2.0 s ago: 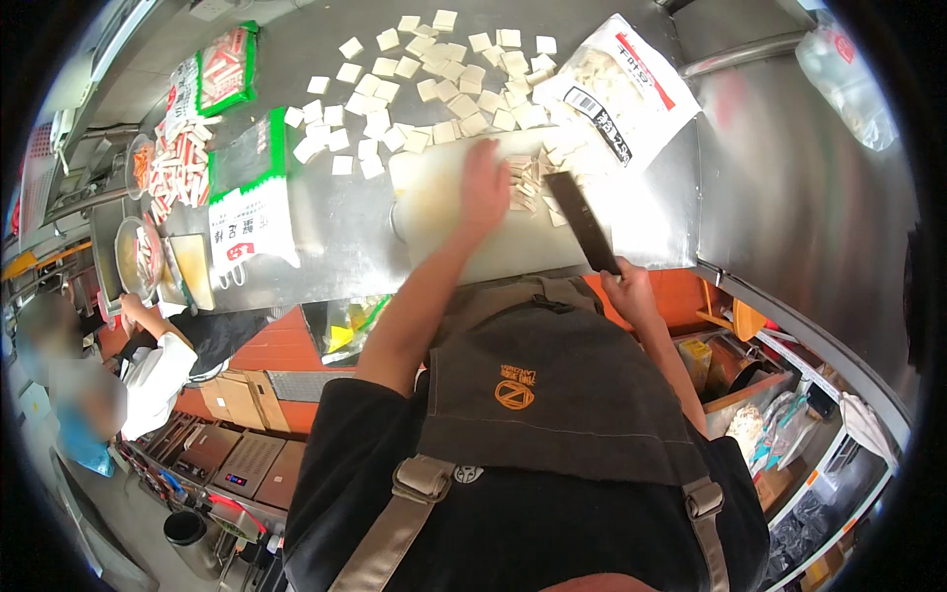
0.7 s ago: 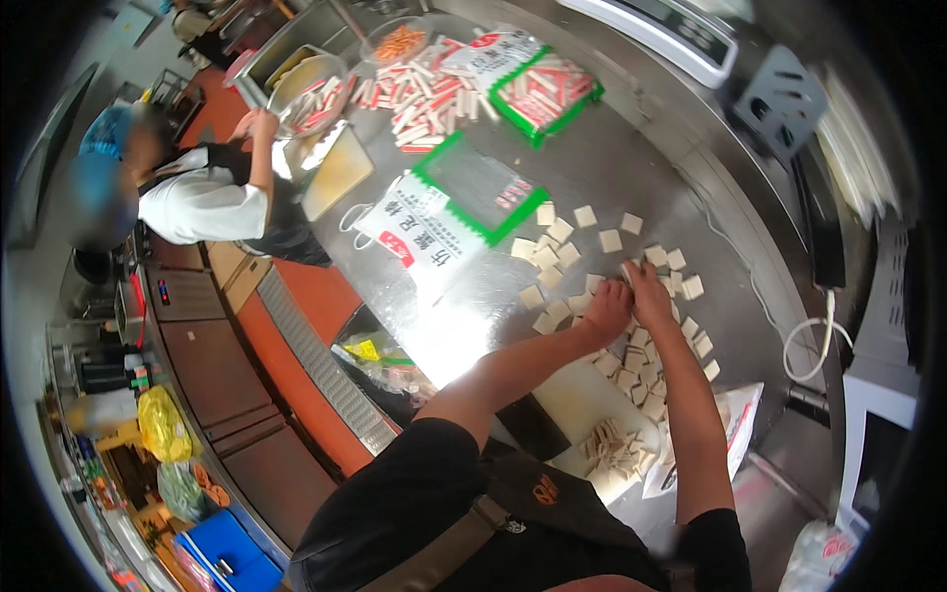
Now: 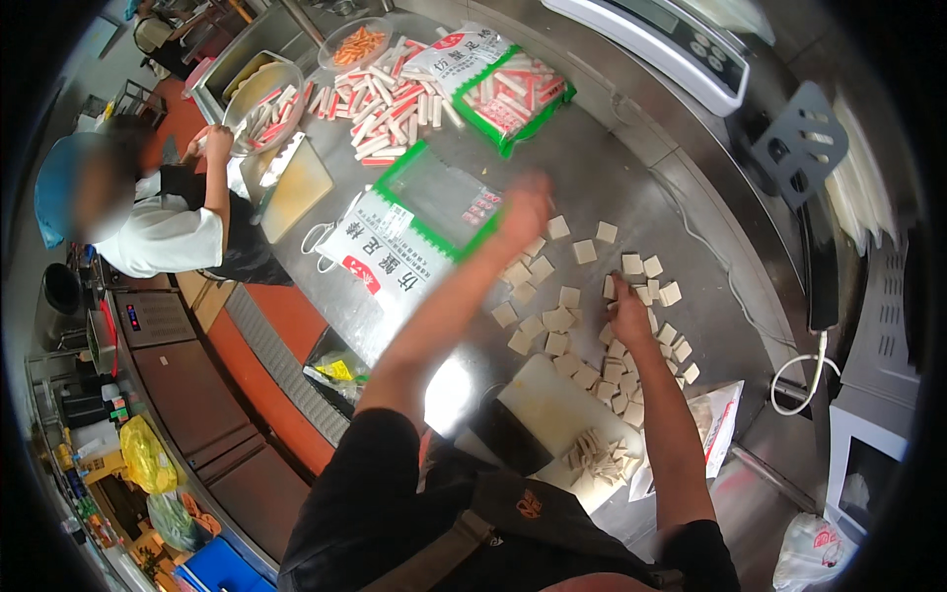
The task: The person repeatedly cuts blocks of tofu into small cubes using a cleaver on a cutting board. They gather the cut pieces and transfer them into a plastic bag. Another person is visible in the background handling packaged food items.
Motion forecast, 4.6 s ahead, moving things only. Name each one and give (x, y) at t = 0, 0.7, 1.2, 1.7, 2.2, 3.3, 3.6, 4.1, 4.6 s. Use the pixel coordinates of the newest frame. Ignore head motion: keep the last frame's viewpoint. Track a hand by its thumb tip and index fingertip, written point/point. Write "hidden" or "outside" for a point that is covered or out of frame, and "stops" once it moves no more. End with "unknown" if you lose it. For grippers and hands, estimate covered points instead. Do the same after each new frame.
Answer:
stack of white tofu squares: hidden hidden hidden (581, 330) (562, 356) (565, 351) (574, 349) (561, 409) (548, 400)
left hand: (540, 203)/(543, 191) (465, 67)/(452, 49) (523, 107)/(524, 106) (582, 324)/(588, 324) (577, 344)/(576, 343) (573, 339)/(577, 327) (583, 343)/(586, 331) (552, 409)/(579, 384) (534, 408)/(545, 385)
right hand: (615, 311)/(616, 274) (614, 323)/(616, 282) (611, 313)/(614, 288) (591, 331)/(596, 324) (622, 318)/(639, 301) (613, 322)/(618, 323) (601, 343)/(605, 342) (559, 424)/(556, 414) (548, 413)/(560, 382)

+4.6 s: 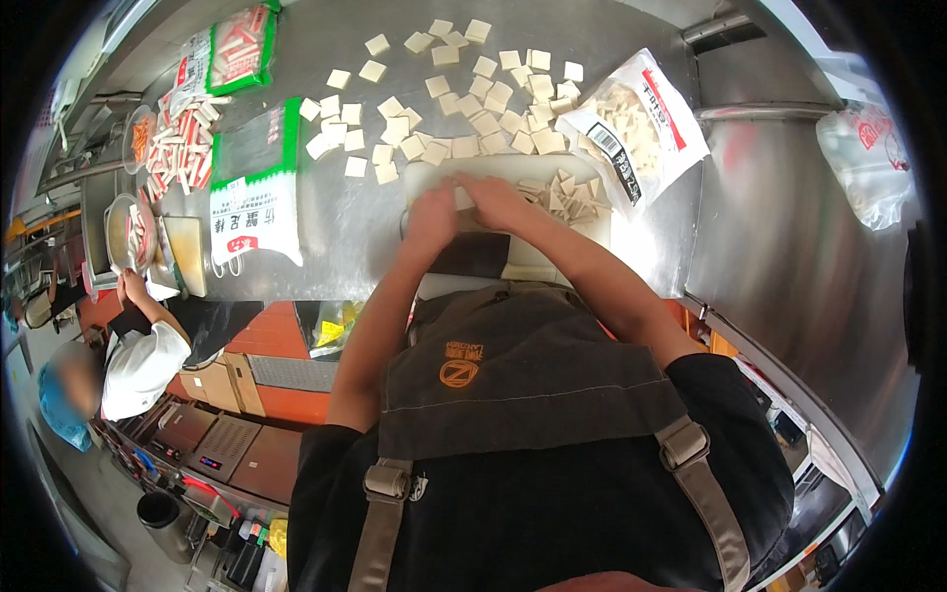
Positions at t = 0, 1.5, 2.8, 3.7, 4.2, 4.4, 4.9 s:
cleaver with pale handle: (472, 255) (470, 252) (472, 201) (466, 199) (471, 202) (470, 203) (490, 201)
stack of white tofu squares: (463, 197) (468, 195) (461, 202) (463, 202) (471, 205) (472, 207) (471, 214)
left hand: (458, 213)/(449, 187) (469, 211)/(462, 180) (466, 205)/(452, 210) (463, 205)/(453, 205) (466, 211)/(454, 208) (466, 213)/(453, 207) (461, 211)/(447, 198)
right hand: (477, 207)/(460, 175) (514, 275)/(493, 253) (526, 242)/(532, 235) (523, 242)/(530, 235) (525, 247)/(528, 238) (525, 247)/(529, 240) (529, 245)/(532, 233)

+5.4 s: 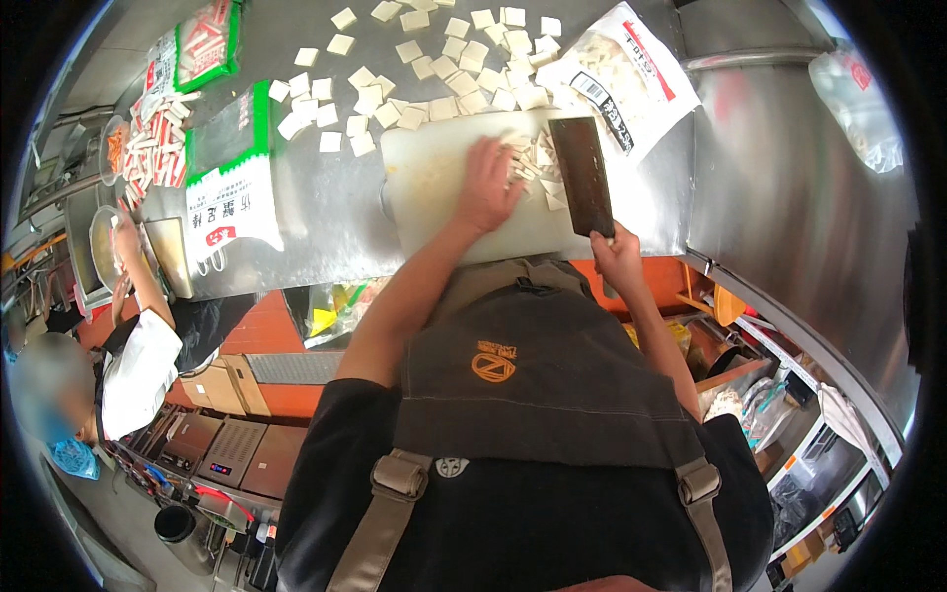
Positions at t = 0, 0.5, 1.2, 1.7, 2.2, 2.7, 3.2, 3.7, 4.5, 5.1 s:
cleaver with pale handle: (583, 178) (472, 238) (430, 229) stops
stack of white tofu squares: hidden hidden hidden (398, 107) (436, 107) (421, 106) (401, 112) (426, 115) (444, 160) (444, 159)
left hand: (521, 183)/(509, 148) (381, 106)/(364, 93) (382, 106)/(372, 96) (389, 92)/(394, 90) (453, 108)/(441, 85) (434, 99)/(437, 89) (414, 109)/(412, 95) (438, 117)/(430, 97) (445, 177)/(434, 145) (442, 181)/(432, 149)
right hand: (593, 234)/(592, 232) (541, 262)/(521, 241) (528, 64)/(530, 47) (511, 50)/(509, 39) (448, 88)/(456, 82) (439, 119)/(445, 113) (493, 43)/(510, 26) (450, 113)/(451, 104) (476, 150)/(474, 148) (458, 179)/(448, 141)

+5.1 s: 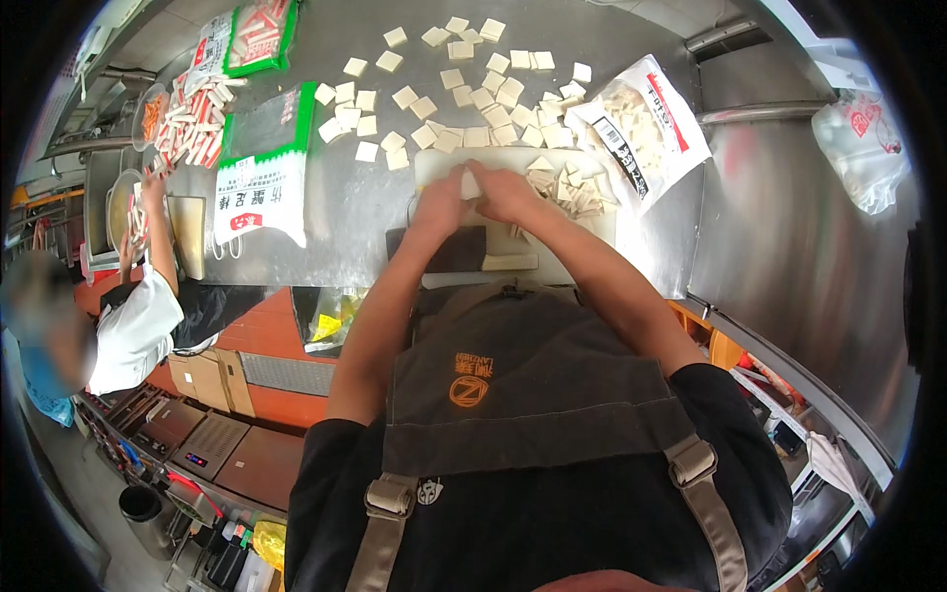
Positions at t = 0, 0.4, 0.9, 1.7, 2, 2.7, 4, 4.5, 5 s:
cleaver with pale handle: (451, 249) (451, 249) (451, 249) (451, 249) (442, 251) (484, 174) (475, 190) (479, 196) (515, 208)
left hand: (466, 206)/(460, 174) (463, 199)/(461, 177) (464, 196)/(461, 181) (465, 208)/(460, 169) (435, 205)/(425, 166) (438, 193)/(434, 192) (467, 195)/(458, 197) (470, 197)/(459, 196) (480, 195)/(468, 170)
right hand: (482, 205)/(476, 169) (476, 199)/(474, 173) (473, 201)/(474, 177) (494, 210)/(493, 183) (488, 266)/(467, 251) (525, 231)/(528, 219) (519, 244)/(525, 236) (517, 242)/(526, 237) (542, 261)/(544, 251)

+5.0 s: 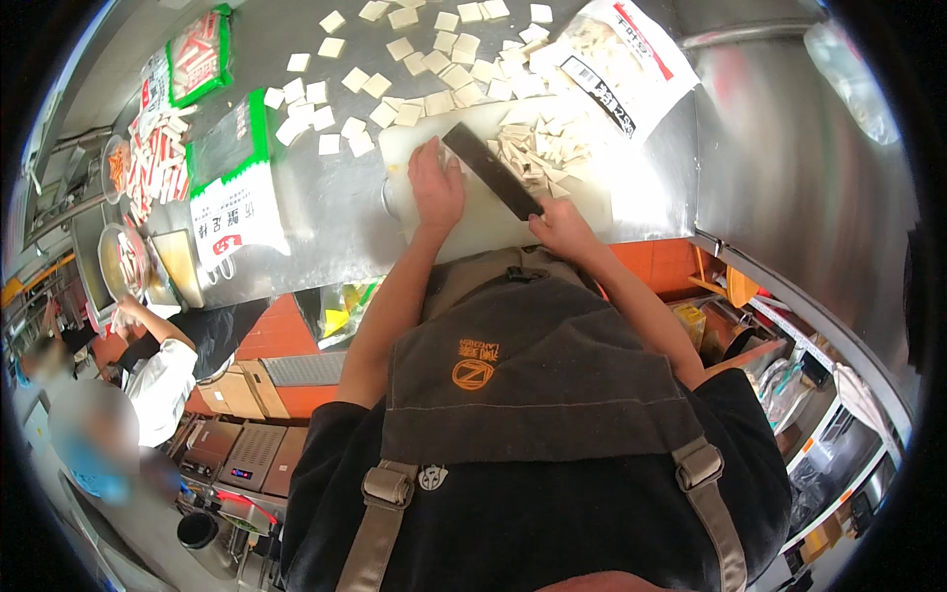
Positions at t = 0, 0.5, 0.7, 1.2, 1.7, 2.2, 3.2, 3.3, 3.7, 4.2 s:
cleaver with pale handle: (493, 172) (548, 157) (517, 160) (591, 144) (555, 152) (612, 219) (554, 213) (560, 207) (594, 163) (636, 111)
heap of cut tofu triangles: (536, 154) (532, 170) (550, 149) (529, 156) (534, 157) (528, 154) (534, 167) (540, 162) (588, 112) (627, 61)
left hand: (456, 163)/(438, 140) (493, 144)/(489, 125) (491, 140)/(498, 132) (470, 156)/(464, 136) (509, 173)/(494, 139) (578, 155)/(578, 130) (581, 186)/(582, 145) (585, 181)/(586, 138) (619, 136)/(622, 105) (643, 80)/(648, 67)
right hand: (534, 220)/(535, 209) (572, 202)/(580, 211) (550, 204)/(558, 210) (615, 203)/(616, 201) (594, 207)/(594, 201) (609, 264)/(609, 270) (553, 243)/(550, 244) (557, 239)/(554, 241) (590, 182)/(587, 186) (631, 131)/(629, 137)

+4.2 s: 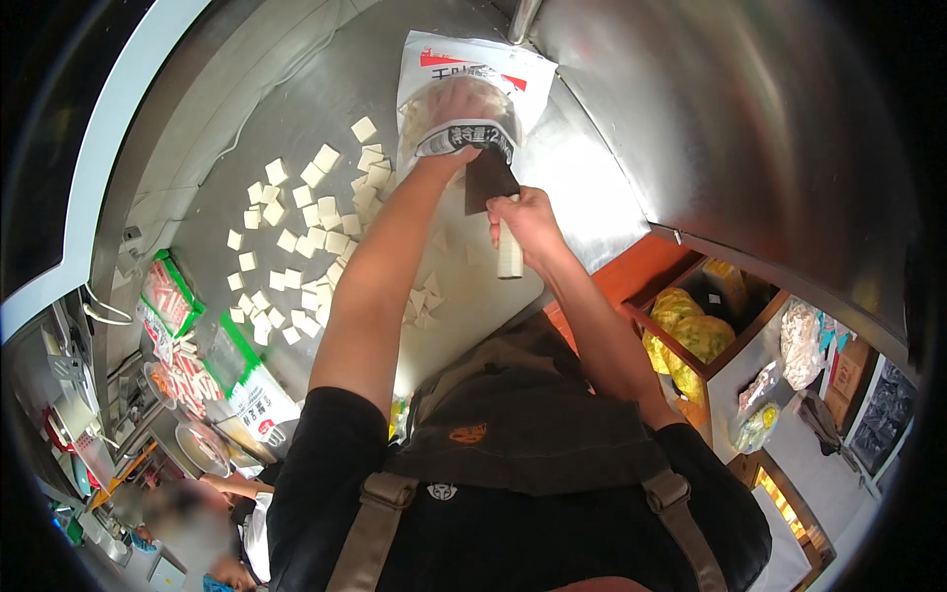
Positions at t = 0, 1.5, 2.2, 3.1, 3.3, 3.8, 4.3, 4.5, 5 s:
cleaver with pale handle: (490, 175) (465, 271) (406, 302) (510, 187) (501, 239) (448, 294) (399, 320) (435, 272) (471, 293)
white plastic tofu bag with red stripe: (471, 96) (471, 96) (471, 96) (476, 98) (466, 111) (461, 127) stops
small batch of tofu triangles: (422, 302) (378, 352) (384, 329) (485, 103) hidden hidden hidden hidden hidden
few white tofu pieces: hidden hidden hidden hidden (390, 317) (384, 316) (394, 299) (424, 220) hidden
left hand: (497, 117)/(495, 97) (422, 297)/(400, 271) (443, 289)/(415, 273) (490, 102)/(487, 79) (489, 119)/(489, 92) (395, 317)/(369, 309) (410, 294)/(388, 287) (435, 215)/(421, 207) (416, 183)/(398, 182)
right hand: (493, 202)/(500, 205) (519, 287)/(521, 289) (459, 335)/(451, 329) (511, 231)/(515, 235) (531, 285)/(532, 286) (513, 305)/(514, 305) (459, 328)/(459, 327) (482, 291)/(484, 290) (537, 301)/(524, 280)

